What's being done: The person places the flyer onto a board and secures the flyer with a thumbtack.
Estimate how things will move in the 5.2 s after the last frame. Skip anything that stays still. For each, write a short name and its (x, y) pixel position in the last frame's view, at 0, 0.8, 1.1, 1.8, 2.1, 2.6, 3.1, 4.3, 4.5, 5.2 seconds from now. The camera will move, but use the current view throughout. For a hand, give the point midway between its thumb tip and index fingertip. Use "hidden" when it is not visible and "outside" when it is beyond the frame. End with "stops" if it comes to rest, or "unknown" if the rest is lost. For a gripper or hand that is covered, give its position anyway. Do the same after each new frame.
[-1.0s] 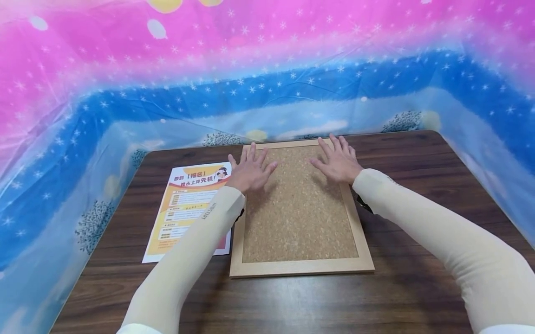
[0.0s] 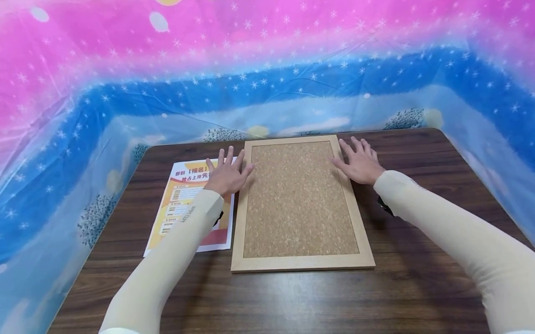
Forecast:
orange and white printed flyer: (192, 205) (192, 205) (192, 205) (192, 205) (198, 203) (198, 204) (198, 203) (187, 189) (197, 188) (231, 183)
small thumbtack: hidden (357, 170) (357, 170) (357, 170) (357, 170) (355, 169) (355, 170) (356, 165) (353, 159) (345, 158)
left hand: (244, 158) (208, 163) (196, 171) (179, 189) (183, 195) (182, 196) (178, 192) (151, 173) unknown
right hand: (329, 150) (351, 150) (355, 153) (353, 164) (351, 166) (346, 170) (347, 170) (347, 164) (345, 160) (339, 158)

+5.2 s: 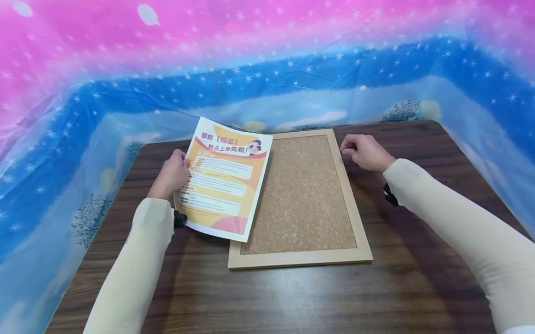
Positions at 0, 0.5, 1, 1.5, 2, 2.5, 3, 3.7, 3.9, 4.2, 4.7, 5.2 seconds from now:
orange and white printed flyer: (224, 180) (246, 187) (255, 191) (282, 191) (292, 191) stops
small thumbtack: (342, 152) (343, 152) (343, 151) (341, 150) (326, 150) (302, 146) (289, 147) stops
left hand: (187, 159) (209, 162) (220, 175) (246, 186) (260, 193) stops
right hand: (335, 152) (336, 152) (336, 151) (334, 151) (319, 150) (296, 147) (283, 148) stops

